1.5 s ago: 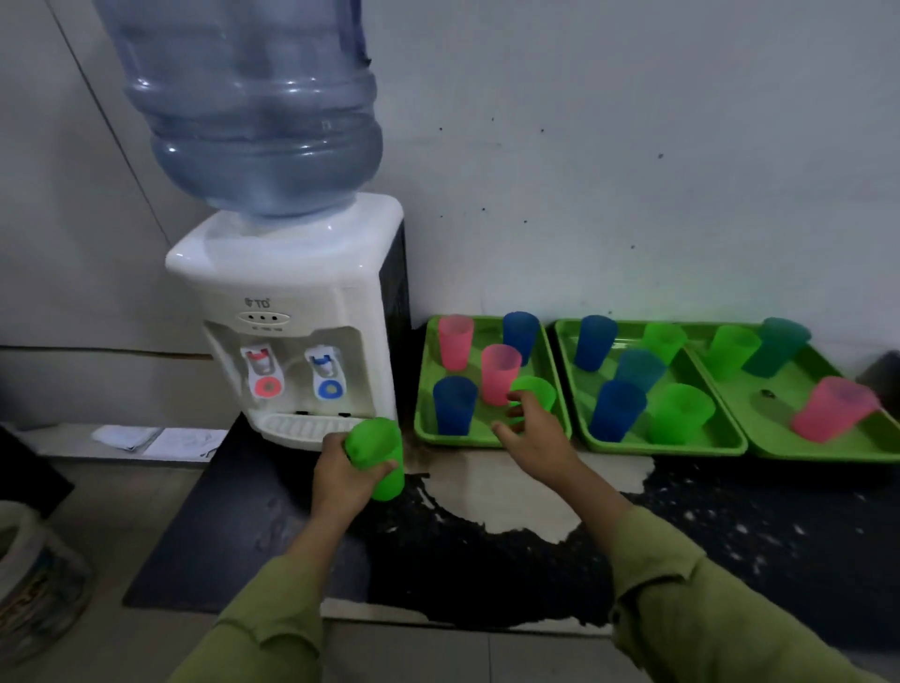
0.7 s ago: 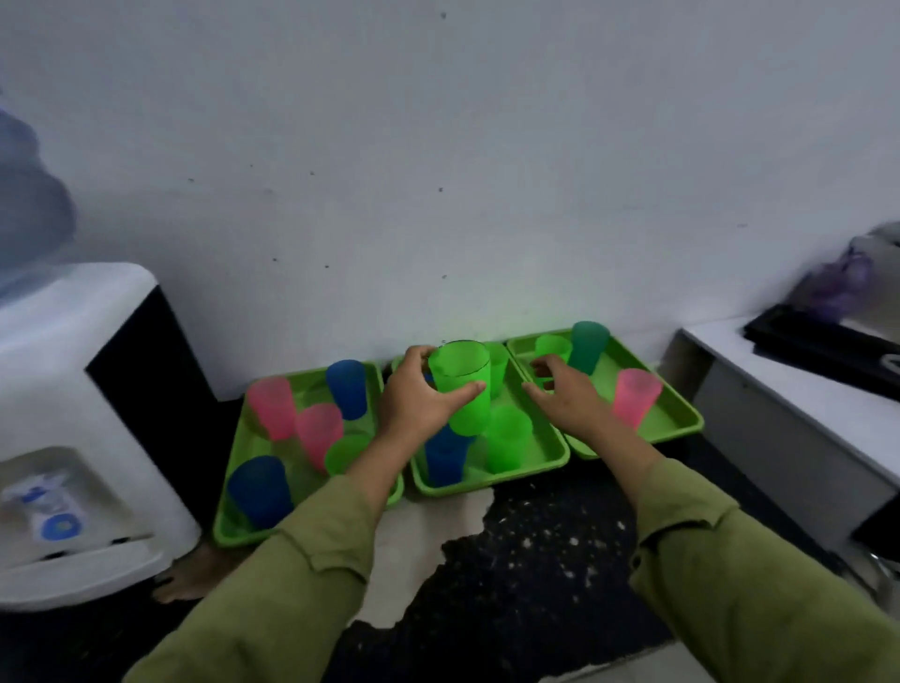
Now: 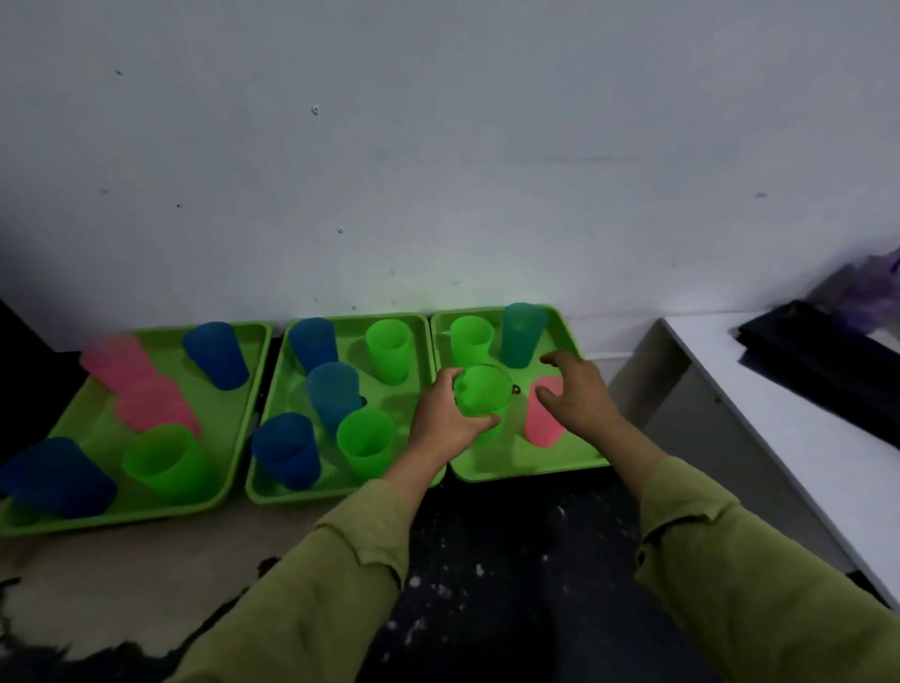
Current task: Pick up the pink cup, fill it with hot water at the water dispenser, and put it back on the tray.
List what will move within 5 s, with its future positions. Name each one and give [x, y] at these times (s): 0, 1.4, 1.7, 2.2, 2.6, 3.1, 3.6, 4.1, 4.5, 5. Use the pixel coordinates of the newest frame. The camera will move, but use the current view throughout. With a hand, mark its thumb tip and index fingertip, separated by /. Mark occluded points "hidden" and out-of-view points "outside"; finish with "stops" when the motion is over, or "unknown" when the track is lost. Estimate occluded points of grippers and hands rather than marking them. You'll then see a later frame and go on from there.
green plastic cup: [482, 397] [490, 425] [490, 425] [490, 425] [490, 425] [490, 425] [490, 425] [490, 425] [490, 425] hidden
pink plastic cup: [544, 413] [447, 332] [337, 343] [91, 443] outside outside outside outside outside outside
left hand: [503, 418]/[463, 371] [462, 375]/[423, 315] [358, 374]/[329, 313] [98, 480]/[67, 413] outside outside outside outside outside outside
right hand: [538, 389]/[545, 359] [429, 335]/[455, 278] [303, 338]/[339, 279] [138, 417]/[181, 384] [19, 501]/[64, 460] outside outside outside outside outside

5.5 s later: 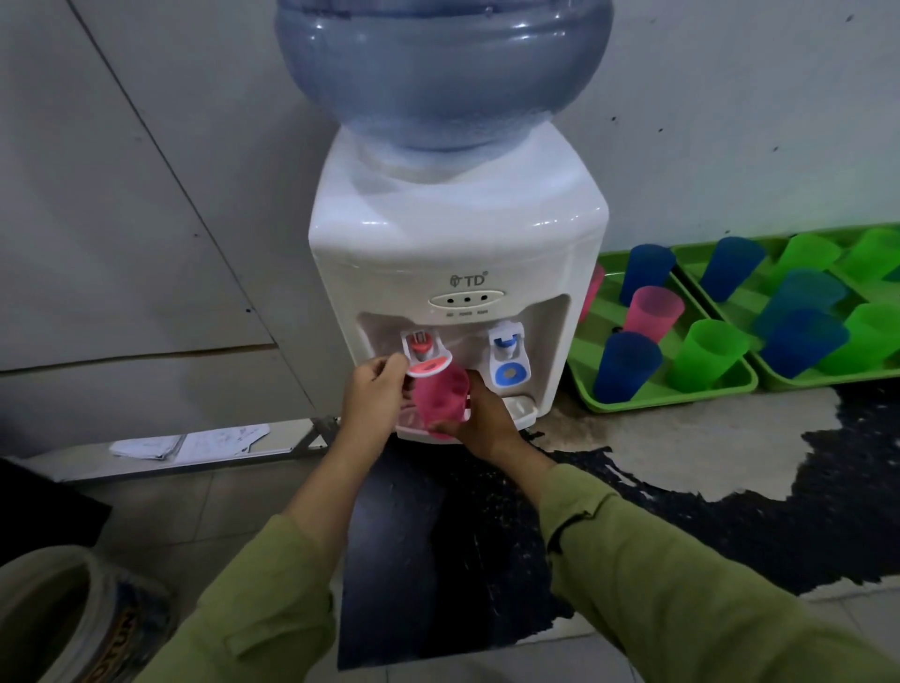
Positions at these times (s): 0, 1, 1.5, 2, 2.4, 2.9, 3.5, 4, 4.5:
pink plastic cup: [442, 399] [441, 397] [440, 396] [441, 398] [443, 405] [444, 406] [449, 404] [444, 426] [565, 419]
left hand: [399, 363]/[413, 378] [400, 357]/[412, 372] [404, 358]/[413, 375] [407, 362]/[414, 379] [411, 372]/[408, 391] [425, 426]/[390, 391] [479, 420]/[435, 389] [478, 453]/[435, 410] [605, 447]/[546, 402]
right hand: [428, 426]/[446, 378] [428, 431]/[440, 390] [440, 397]/[446, 390] [434, 429]/[449, 383] [424, 415]/[444, 381] [460, 430]/[476, 392] [547, 373]/[567, 361] [548, 362]/[563, 363] [660, 354]/[661, 342]

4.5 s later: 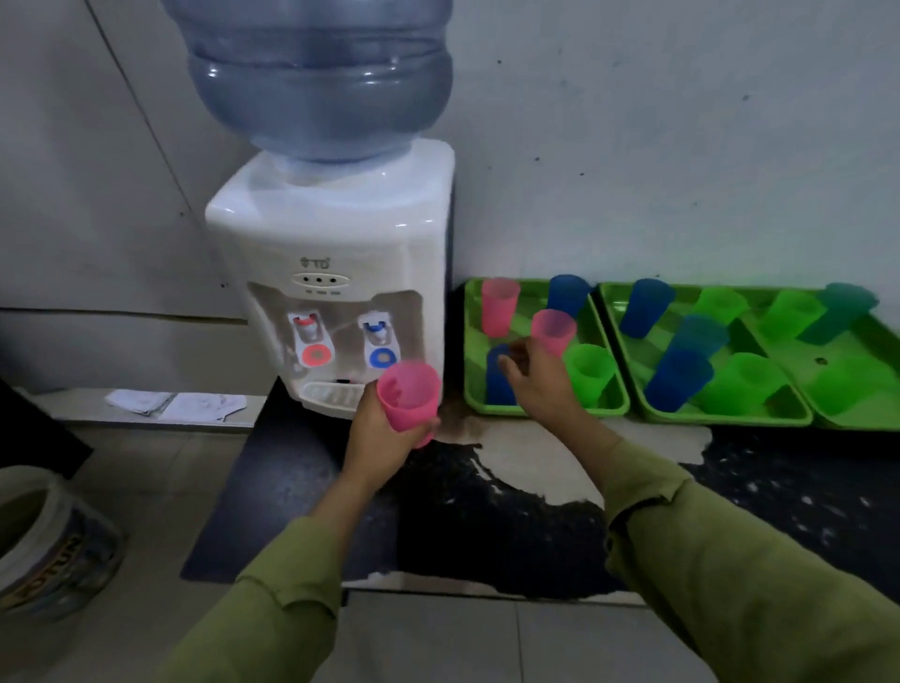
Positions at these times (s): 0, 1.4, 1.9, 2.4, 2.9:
pink plastic cup: [411, 400] [849, 293] outside outside outside
left hand: [436, 428]/[398, 383] [883, 313]/[825, 272] outside outside outside/[894, 358]
right hand: [501, 357]/[512, 350] outside outside outside outside

